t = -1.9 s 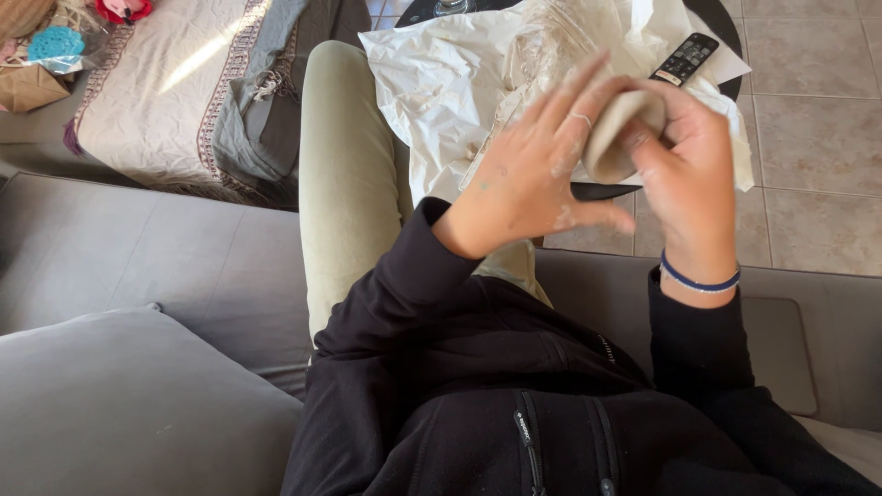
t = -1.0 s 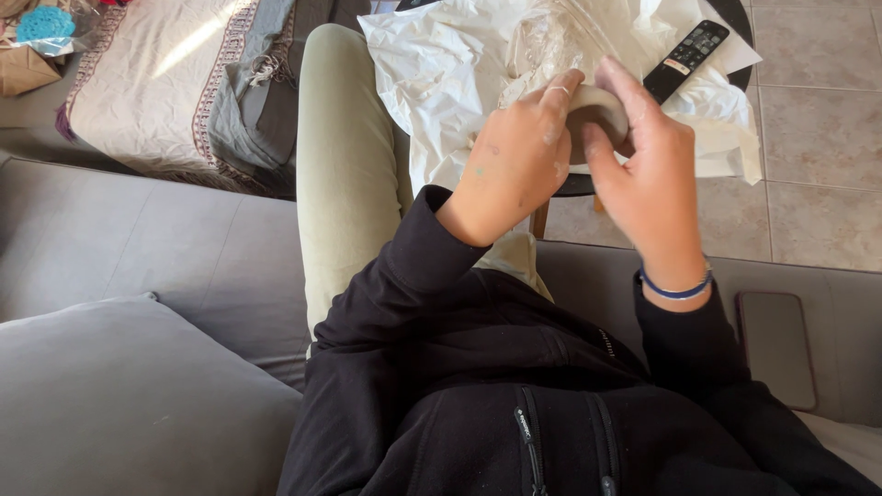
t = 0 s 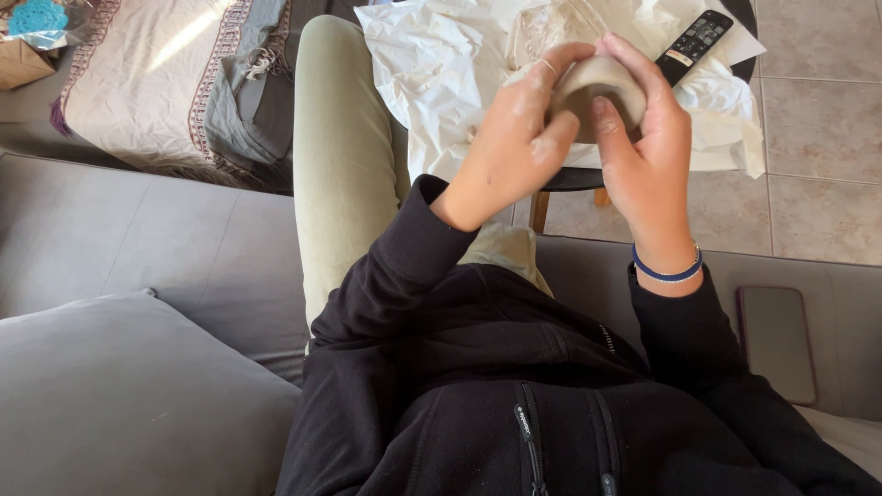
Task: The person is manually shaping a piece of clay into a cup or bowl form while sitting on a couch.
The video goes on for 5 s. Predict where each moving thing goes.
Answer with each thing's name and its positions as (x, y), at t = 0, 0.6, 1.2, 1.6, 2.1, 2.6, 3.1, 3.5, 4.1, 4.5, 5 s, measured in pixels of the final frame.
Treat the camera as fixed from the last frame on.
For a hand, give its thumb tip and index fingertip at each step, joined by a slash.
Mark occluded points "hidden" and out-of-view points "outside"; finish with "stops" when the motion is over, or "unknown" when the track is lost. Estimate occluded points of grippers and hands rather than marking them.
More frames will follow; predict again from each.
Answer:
beige clay cup: (597, 99) (592, 112) (601, 108) (599, 145) (590, 154) (575, 162) (593, 133) (588, 135) (599, 107) (610, 88) (590, 108)
left hand: (560, 110)/(578, 53) (554, 105)/(586, 63) (592, 104)/(586, 61) (577, 136)/(606, 95) (574, 139)/(594, 98) (551, 154)/(561, 118) (573, 128)/(598, 74) (565, 147)/(579, 88) (581, 93)/(593, 58) (599, 104)/(584, 52) (567, 112)/(578, 69)
right hand: (598, 100)/(609, 49) (599, 132)/(639, 30) (609, 108)/(612, 55) (623, 150)/(596, 72) (587, 139)/(591, 99) (606, 157)/(574, 113) (592, 136)/(604, 83) (610, 142)/(590, 91) (662, 116)/(658, 23) (606, 88)/(609, 52) (598, 93)/(592, 65)

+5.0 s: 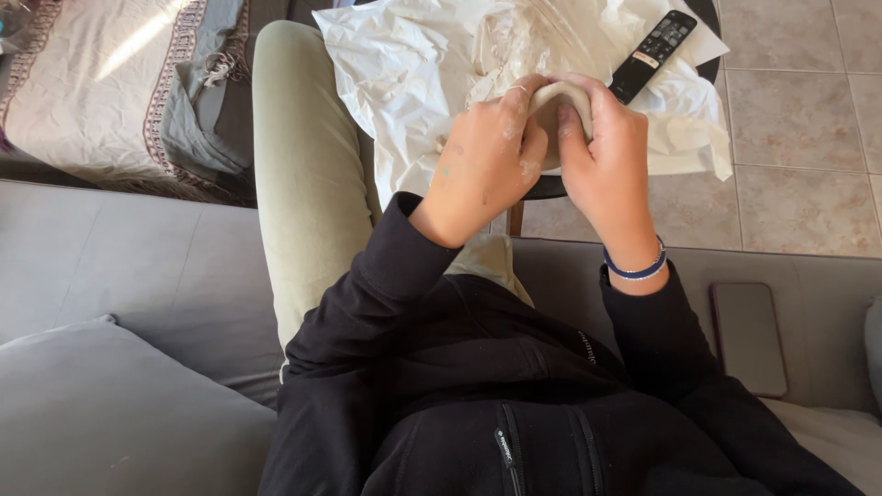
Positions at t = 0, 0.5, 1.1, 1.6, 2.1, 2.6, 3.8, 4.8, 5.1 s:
beige clay cup: (557, 118) (563, 133) (555, 132) (562, 129) (560, 130) (578, 107) (584, 109) (575, 116) (574, 119)
left hand: (534, 124)/(543, 80) (542, 127)/(550, 95) (536, 130)/(551, 96) (538, 134)/(543, 91) (554, 140)/(554, 93) (560, 107)/(566, 52) (568, 119)/(584, 54) (563, 137)/(573, 59) (559, 132)/(571, 63)
right hand: (564, 104)/(557, 76) (555, 112)/(558, 92) (568, 140)/(555, 93) (567, 125)/(556, 87) (572, 139)/(558, 89) (576, 112)/(592, 55) (595, 111)/(594, 54) (576, 118)/(578, 62) (589, 126)/(572, 66)

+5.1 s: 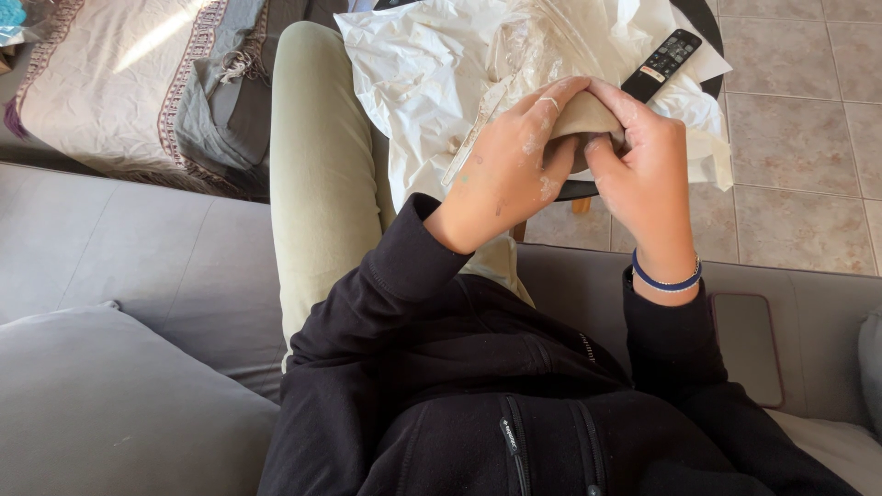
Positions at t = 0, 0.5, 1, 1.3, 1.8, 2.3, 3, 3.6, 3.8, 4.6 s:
beige clay cup: (584, 128) (587, 128) (595, 163) (581, 194) (566, 205) (618, 173) (602, 192) (599, 215) (591, 220) (620, 157)
left hand: (570, 140)/(584, 74) (551, 141)/(582, 79) (597, 177)/(616, 97) (548, 183)/(568, 119) (551, 206)/(559, 140) (584, 245)/(627, 102) (634, 241)/(585, 100) (646, 229)/(597, 146) (627, 235)/(593, 174) (615, 243)/(603, 71)
right hand: (597, 136)/(584, 78) (584, 136)/(584, 77) (616, 176)/(599, 121) (566, 191)/(560, 142) (584, 211)/(544, 160) (637, 163)/(616, 109) (700, 238)/(720, 140) (608, 285)/(592, 205) (598, 324)/(572, 239) (587, 209)/(615, 172)

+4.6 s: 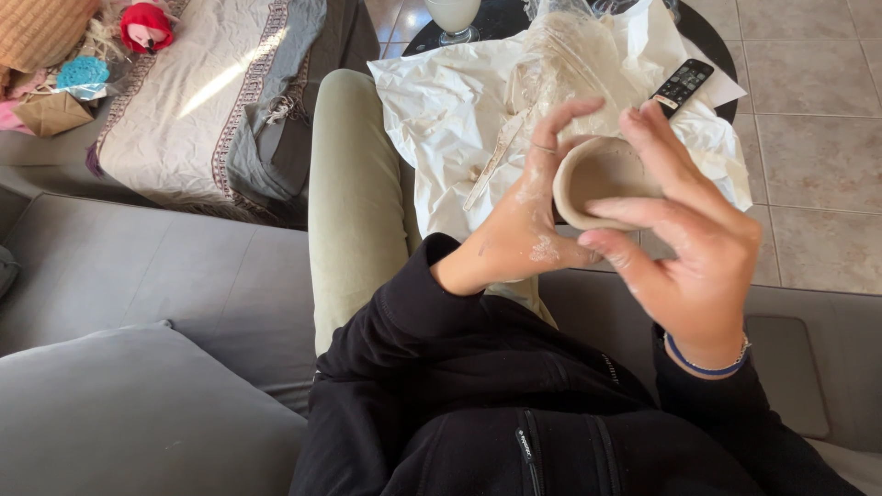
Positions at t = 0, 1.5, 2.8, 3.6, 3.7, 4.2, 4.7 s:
beige clay cup: (608, 183) (611, 243) (619, 265) (601, 209) (590, 209) (585, 231) (594, 252)
left hand: (608, 262)/(586, 108) (619, 299)/(636, 204) (626, 276)/(651, 209) (603, 226)/(595, 138) (593, 208)/(593, 145) (620, 244)/(571, 165) (639, 261)/(599, 192)
right hand: (573, 231)/(597, 197) (698, 326)/(633, 231) (689, 323)/(625, 229) (594, 334)/(599, 246) (581, 345)/(580, 244) (671, 341)/(579, 236) (722, 340)/(605, 237)

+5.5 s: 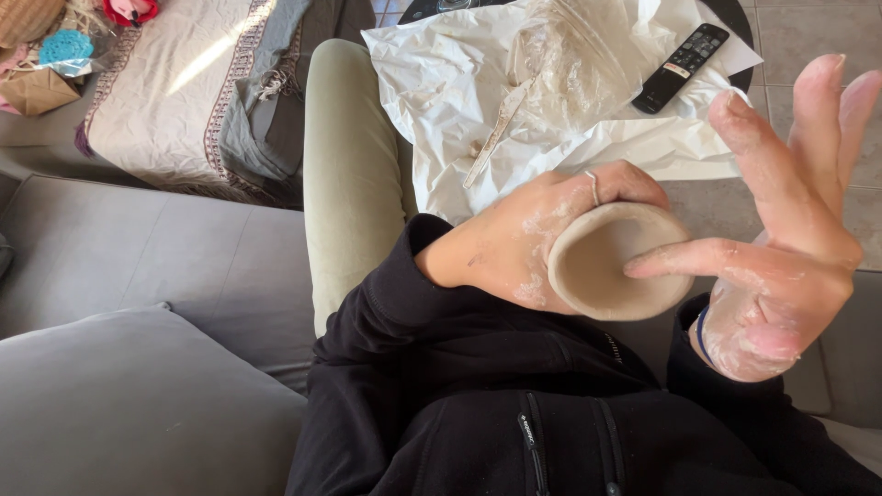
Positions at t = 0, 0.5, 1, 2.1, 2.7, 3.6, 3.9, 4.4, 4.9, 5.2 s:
beige clay cup: (622, 262) (616, 315) (613, 333) (625, 310) (619, 186) (592, 202) (598, 223) (626, 237) (623, 264) (630, 286)
left hand: (617, 320)/(655, 220) (575, 363)/(649, 296) (567, 379)/(648, 324) (585, 336)/(660, 271) (604, 187)/(596, 115) (621, 231)/(581, 117) (631, 253)/(621, 179) (632, 282)/(640, 179) (627, 316)/(649, 238) (606, 341)/(656, 248)
right hand: (751, 307)/(636, 238) (806, 364)/(639, 274) (817, 368)/(634, 290) (864, 336)/(620, 295) (657, 251)/(624, 200) (642, 298)/(587, 213) (671, 287)/(613, 207) (737, 281)/(636, 203) (728, 312)/(630, 219) (743, 331)/(627, 232)

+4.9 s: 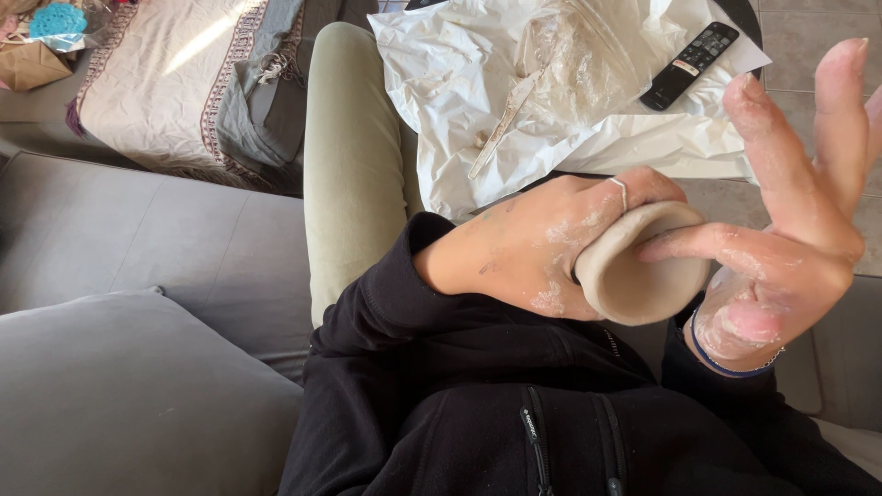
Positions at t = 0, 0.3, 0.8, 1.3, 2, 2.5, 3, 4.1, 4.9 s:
beige clay cup: (642, 263) (645, 286) (631, 295) (636, 236) (630, 217) (584, 218) (609, 241) (646, 279) (630, 307)
left hand: (643, 316)/(672, 237) (618, 340)/(674, 248) (596, 349)/(676, 273) (642, 278)/(663, 190) (647, 259)/(640, 147) (628, 231)/(563, 145) (642, 262)/(611, 170) (636, 335)/(684, 229) (610, 362)/(680, 267)
right hand: (757, 315)/(648, 218) (772, 334)/(644, 231) outside/(646, 299) (690, 326)/(604, 192) (785, 326)/(650, 228) (713, 346)/(621, 241) (774, 314)/(665, 212) (841, 368)/(669, 253) (846, 389)/(663, 262)

